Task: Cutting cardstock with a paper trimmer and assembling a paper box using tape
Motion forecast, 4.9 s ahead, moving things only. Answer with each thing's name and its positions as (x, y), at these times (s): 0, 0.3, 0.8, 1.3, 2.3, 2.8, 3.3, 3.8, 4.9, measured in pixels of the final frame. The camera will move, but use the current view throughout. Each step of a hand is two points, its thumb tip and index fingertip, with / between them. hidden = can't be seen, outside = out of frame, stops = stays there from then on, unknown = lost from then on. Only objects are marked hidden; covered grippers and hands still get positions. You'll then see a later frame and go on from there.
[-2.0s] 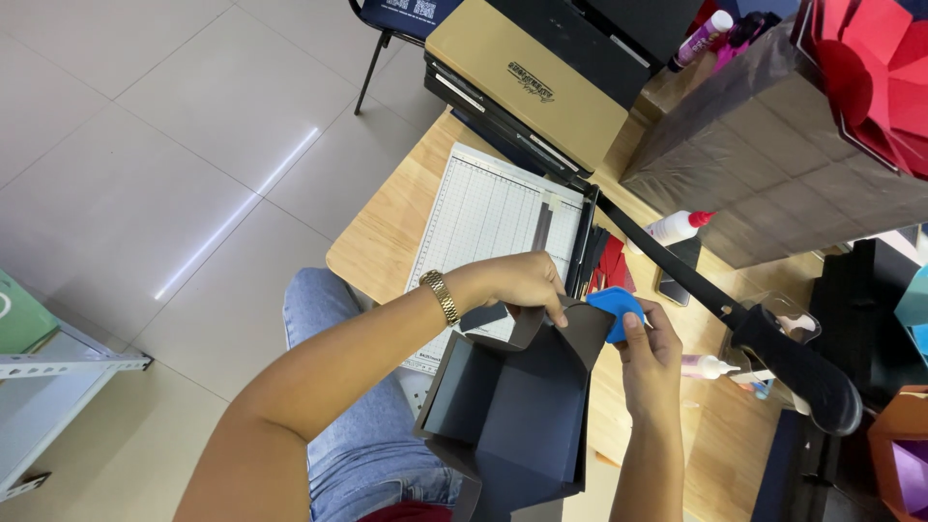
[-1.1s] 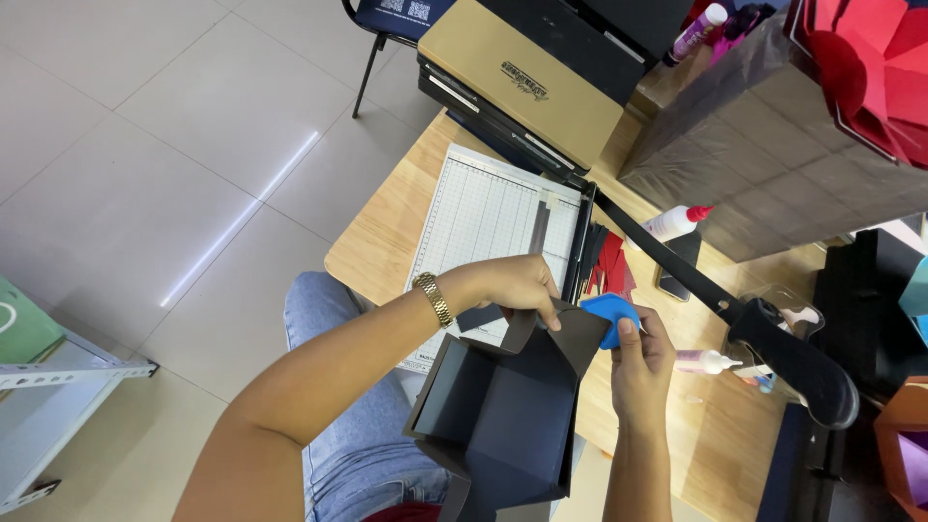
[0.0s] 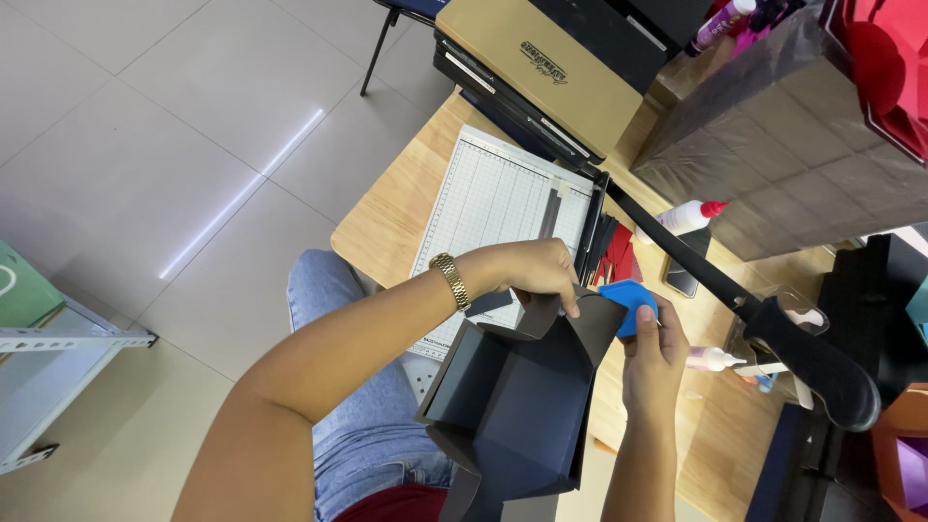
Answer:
black cardstock box with petal flaps: (522, 399) (521, 399) (518, 399) (536, 401) (507, 387) (501, 398) (503, 411) (501, 413) (526, 418)
blue corner punch: (629, 304) (627, 305) (628, 308) (627, 362) (690, 385) (678, 367) (634, 306) (632, 314) (701, 371)
left hand: (574, 309)/(576, 306) (573, 309)/(574, 306) (573, 311)/(574, 307) (566, 315)/(559, 316) (552, 313)/(535, 325) (557, 313)/(508, 302) (586, 336)/(574, 342) (581, 336)/(570, 343) (492, 311)/(533, 342)
right hand: (649, 306)/(636, 290) (646, 306)/(629, 292) (648, 312)/(636, 302) (651, 351)/(630, 362) (719, 410)/(705, 374) (723, 376)/(678, 348) (675, 296)/(652, 282) (658, 306)/(631, 298) (732, 386)/(690, 353)

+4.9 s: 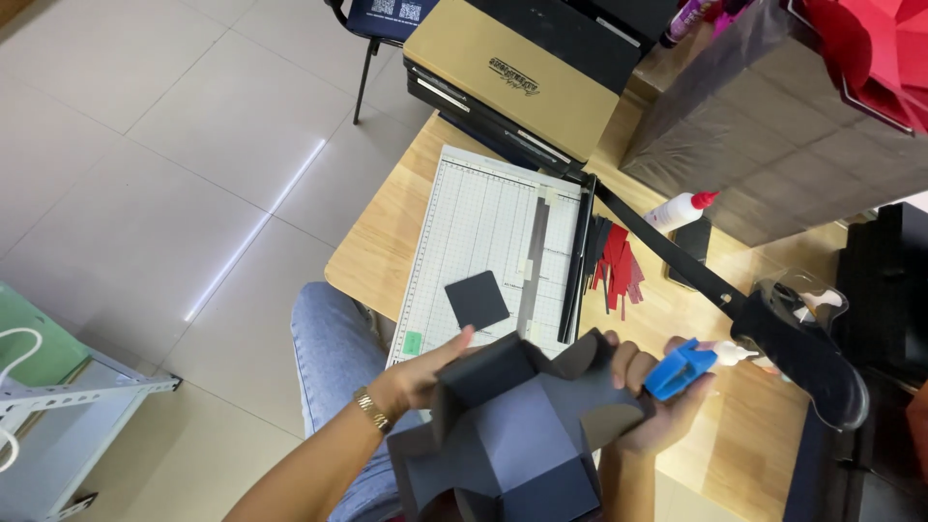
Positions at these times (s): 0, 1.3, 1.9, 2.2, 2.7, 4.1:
black cardstock box with petal flaps: (510, 432) (527, 404) (557, 413) (551, 420) (539, 398) (533, 437)
blue corner punch: (679, 370) (614, 390) (631, 410) (630, 426) (671, 346) (650, 322)
left hand: (472, 327)/(519, 354) (551, 363)/(547, 359) (553, 378)/(572, 366) (573, 386)/(585, 381) (584, 350)/(596, 347) (588, 338)/(600, 309)
right hand: (711, 383)/(665, 352) (658, 396)/(610, 375) (672, 444)/(630, 395) (660, 469)/(638, 416) (709, 358)/(690, 337) (669, 326)/(664, 308)

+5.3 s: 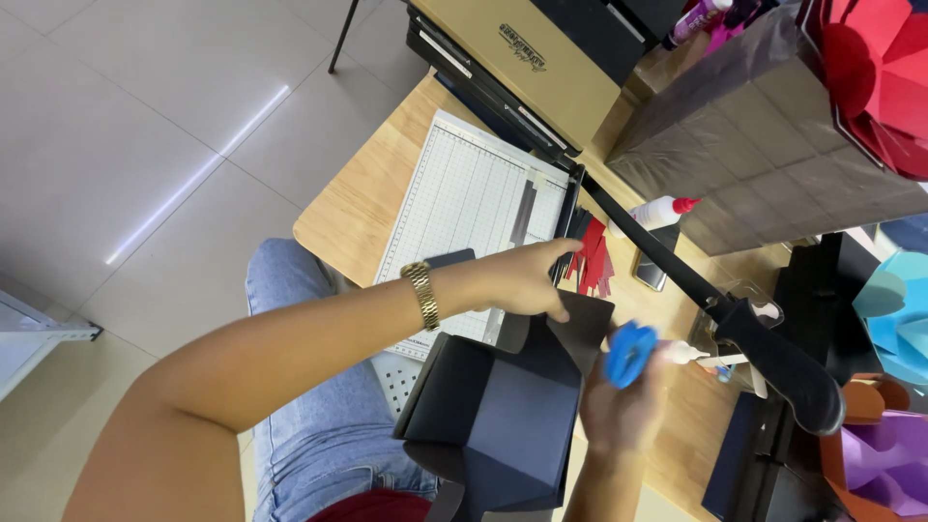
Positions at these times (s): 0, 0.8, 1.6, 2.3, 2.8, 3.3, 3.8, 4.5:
black cardstock box with petal flaps: (505, 409) (498, 398) (428, 422) (429, 425) (420, 425) (468, 419) (449, 425) (483, 410)
blue corner punch: (629, 355) (642, 401) (585, 337) (574, 343) (579, 343) (649, 373) (624, 363) (640, 374)
left hand: (566, 319)/(578, 243) (534, 329)/(528, 343) (535, 369)/(504, 376) (525, 368)/(496, 369) (528, 366)/(495, 367) (525, 306)/(544, 332) (464, 322)/(498, 341) (469, 291)/(507, 312)
right hand: (663, 347)/(634, 335) (649, 385)/(641, 360) (610, 334)/(600, 313) (588, 339)/(570, 334) (610, 343)/(595, 345) (678, 394)/(640, 362) (653, 382)/(598, 366) (674, 397)/(599, 389)

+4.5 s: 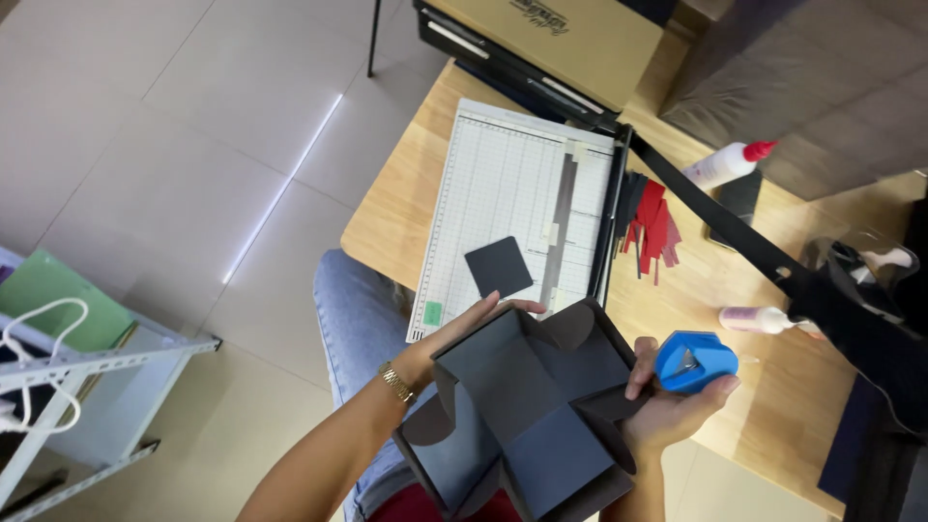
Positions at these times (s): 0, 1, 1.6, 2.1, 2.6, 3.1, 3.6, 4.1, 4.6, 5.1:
black cardstock box with petal flaps: (522, 410) (568, 368) (566, 377) (541, 327) (583, 333) (566, 333) (543, 288) (481, 331) stops
blue corner punch: (695, 362) (719, 480) (733, 471) (577, 423) (690, 409) (708, 398) (676, 306) (552, 270) (550, 283) (541, 281)
left hand: (495, 290)/(541, 305) (569, 363)/(569, 320) (530, 360)/(565, 359) (519, 311)/(573, 296) (566, 316)/(596, 313) (534, 313)/(597, 310) (574, 254)/(581, 246) (492, 274)/(485, 265) (485, 282)/(483, 274) (481, 277)/(481, 268)
right hand: (736, 388)/(650, 379) (732, 492)/(699, 470) (809, 500)/(734, 450) (595, 434)/(590, 396) (699, 441)/(727, 409) (696, 411)/(746, 412) (683, 332)/(714, 307) (563, 285)/(576, 267) (558, 290)/(563, 270) (551, 287)/(551, 268)

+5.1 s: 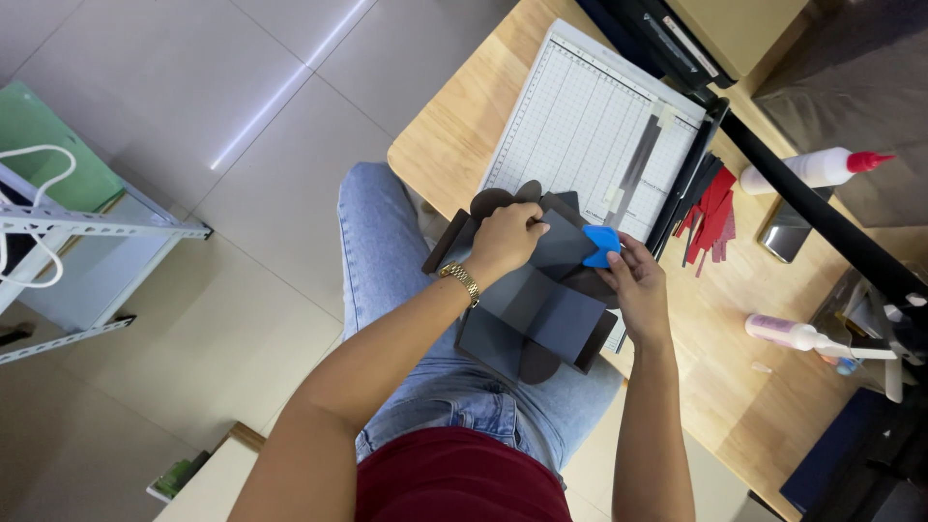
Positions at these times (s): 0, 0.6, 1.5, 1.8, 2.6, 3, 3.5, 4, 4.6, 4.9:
black cardstock box with petal flaps: (528, 287) (530, 290) (529, 290) (530, 291) (529, 294) (538, 300) (543, 304) (537, 309) stops
blue corner punch: (602, 245) (601, 245) (602, 246) (602, 246) (604, 250) (632, 244) (596, 247) (592, 267) stops
left hand: (543, 226)/(542, 216) (542, 228)/(542, 219) (542, 227)/(542, 221) (544, 228)/(544, 223) (543, 231)/(547, 232) (563, 250)/(571, 250) (568, 263)/(575, 223) (571, 282)/(592, 242) stops
right hand: (612, 254)/(615, 234) (609, 249)/(610, 229) (612, 253)/(614, 234) (611, 253)/(614, 234) (614, 253)/(621, 238) (644, 246)/(646, 230) (603, 242)/(604, 223) (596, 265)/(600, 251) stops

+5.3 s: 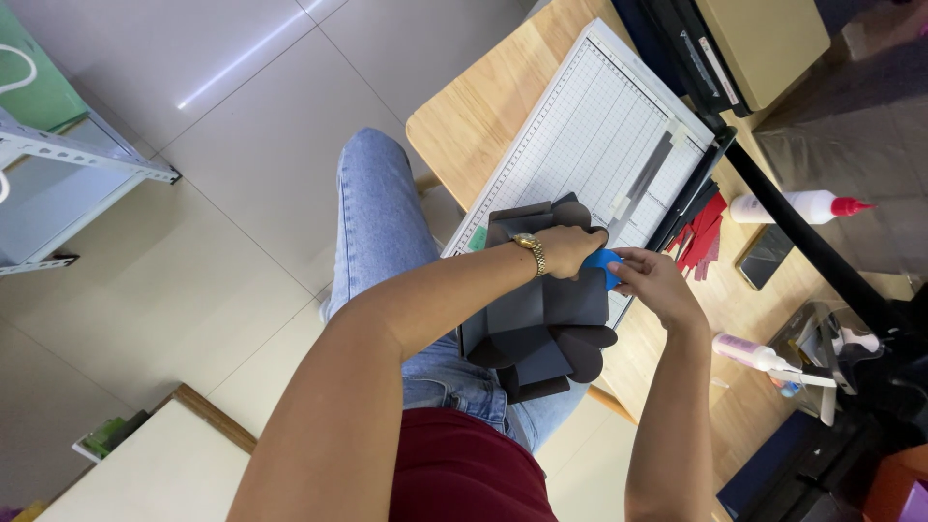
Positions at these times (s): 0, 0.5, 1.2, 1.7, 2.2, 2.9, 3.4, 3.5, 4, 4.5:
black cardstock box with petal flaps: (539, 302) (535, 302) (566, 277) (568, 279) (552, 285) (563, 295) (561, 287) (558, 285) (551, 279) (547, 282)
blue corner punch: (603, 265) (598, 269) (688, 348) (609, 351) (626, 322) (629, 292) (648, 270) (645, 262) (630, 246) (622, 245)
left hand: (576, 276)/(601, 242) (575, 278)/(598, 244) (573, 236)/(577, 203) (595, 283)/(646, 244) (582, 272)/(585, 269) (582, 267)/(582, 256) (585, 250)/(581, 230) (583, 248)/(578, 227) (575, 232)/(559, 216) (574, 231)/(560, 222)
right hand: (609, 265)/(609, 253) (608, 263)/(611, 251) (703, 365)/(707, 351) (629, 363)/(632, 337) (638, 335)/(634, 325) (624, 304)/(645, 296) (646, 281)/(669, 270) (641, 274)/(665, 260) (636, 257)/(649, 237) (630, 252)/(638, 229)

